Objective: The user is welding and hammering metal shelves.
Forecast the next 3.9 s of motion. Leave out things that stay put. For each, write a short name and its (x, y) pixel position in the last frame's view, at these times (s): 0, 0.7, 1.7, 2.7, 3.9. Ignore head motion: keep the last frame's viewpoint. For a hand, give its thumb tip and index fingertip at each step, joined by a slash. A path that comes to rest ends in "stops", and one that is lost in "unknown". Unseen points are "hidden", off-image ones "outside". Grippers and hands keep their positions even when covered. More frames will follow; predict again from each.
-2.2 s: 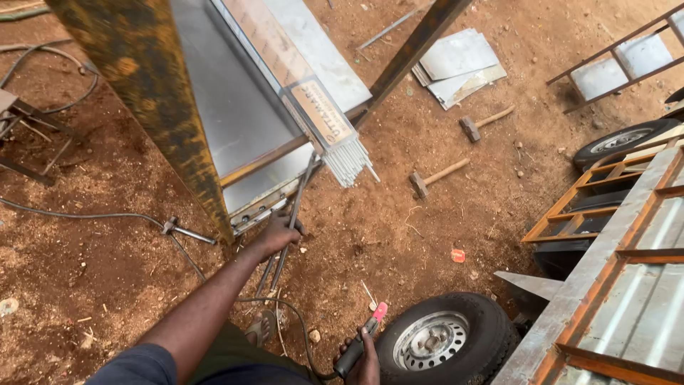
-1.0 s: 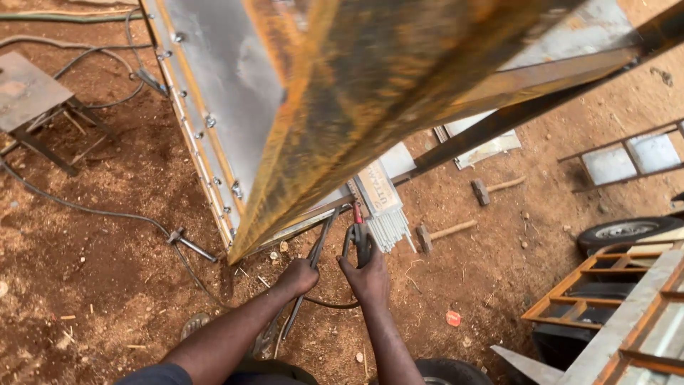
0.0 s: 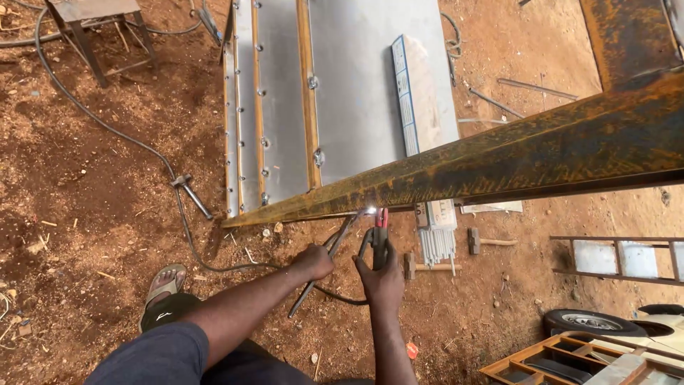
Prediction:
red-tipped welding electrode holder: (379, 237) (381, 238) (384, 241) (375, 296) (371, 245)
long metal tongs: (324, 260) (327, 262) (326, 263) (320, 256) (309, 262)
left hand: (330, 267)/(322, 271) (332, 269)/(325, 268) (329, 269)/(324, 267) (322, 271)/(323, 272) (308, 280)/(308, 282)
right hand: (354, 261)/(390, 242) (357, 261)/(393, 241) (359, 256)/(396, 243) (350, 318)/(383, 304) (345, 267)/(380, 251)

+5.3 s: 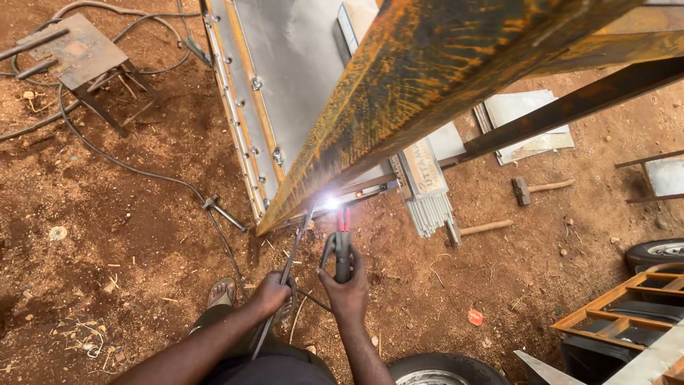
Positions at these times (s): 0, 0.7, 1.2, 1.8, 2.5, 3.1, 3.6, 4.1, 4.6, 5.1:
red-tipped welding electrode holder: (342, 244) (349, 247) (348, 244) (349, 249) (354, 244) (349, 265) (349, 261) (343, 255) (338, 252) (335, 255)
long metal tongs: (286, 273) (286, 272) (292, 264) (294, 270) (294, 268) (278, 269) (289, 290) (290, 301) (294, 304) (298, 305)
left hand: (288, 291)/(292, 291) (288, 294)/(292, 291) (290, 291)/(294, 289) (293, 293)/(298, 289) (291, 298)/(296, 295) (280, 295)/(282, 293) (302, 311)/(304, 306) (303, 318)/(307, 316) (307, 313)/(310, 317) (312, 310)/(312, 313)
right hand: (317, 274)/(352, 247) (325, 270)/(357, 251) (327, 280)/(361, 252) (331, 280)/(361, 248) (333, 279)/(365, 248) (334, 293)/(360, 262) (351, 301)/(361, 255) (347, 292)/(353, 247) (343, 292)/(351, 244) (338, 293)/(344, 245)

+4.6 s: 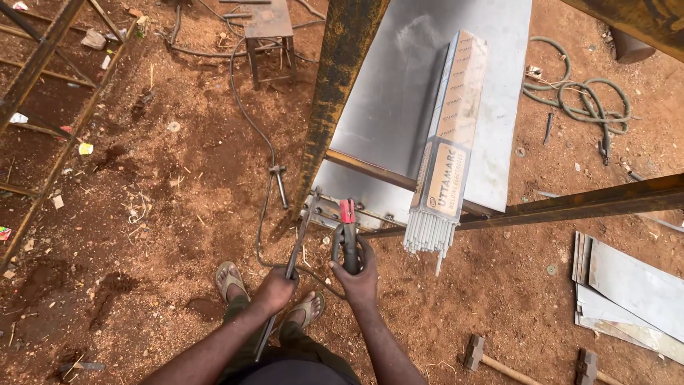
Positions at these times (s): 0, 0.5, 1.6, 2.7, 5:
red-tipped welding electrode holder: (348, 235) (344, 234) (363, 228) (399, 272) (508, 297)
long metal tongs: (291, 265) (293, 271) (293, 265) (321, 279) hidden
left hand: (295, 279)/(295, 286) (300, 282)/(298, 286) (298, 280)/(295, 290) (326, 308)/(330, 302) unknown
right hand: (332, 266)/(362, 238) (328, 264)/(356, 234) (343, 258)/(369, 230) (385, 282)/(406, 260) (464, 275)/(482, 277)

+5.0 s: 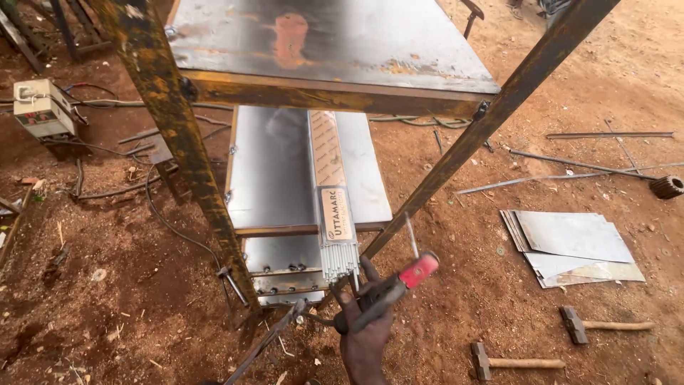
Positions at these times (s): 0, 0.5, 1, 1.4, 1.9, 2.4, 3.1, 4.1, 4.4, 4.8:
red-tipped welding electrode holder: (387, 294) (317, 170) (415, 379) outside (403, 373) (366, 250) (371, 261) (367, 261) (368, 257) (371, 249)
long metal tongs: hidden hidden (273, 298) (312, 297) (324, 282) (329, 283) (329, 292) (323, 294) (324, 292) (327, 284)
box of welding electrodes: (332, 192) (318, 181) (315, 143) stops
right hand: (345, 295)/(361, 288) (287, 185)/(311, 172) (376, 381)/outside outside outside/(400, 375) (330, 274)/(385, 255) (341, 263)/(392, 253) (336, 264)/(389, 254) (340, 267)/(386, 251) (340, 272)/(384, 251)

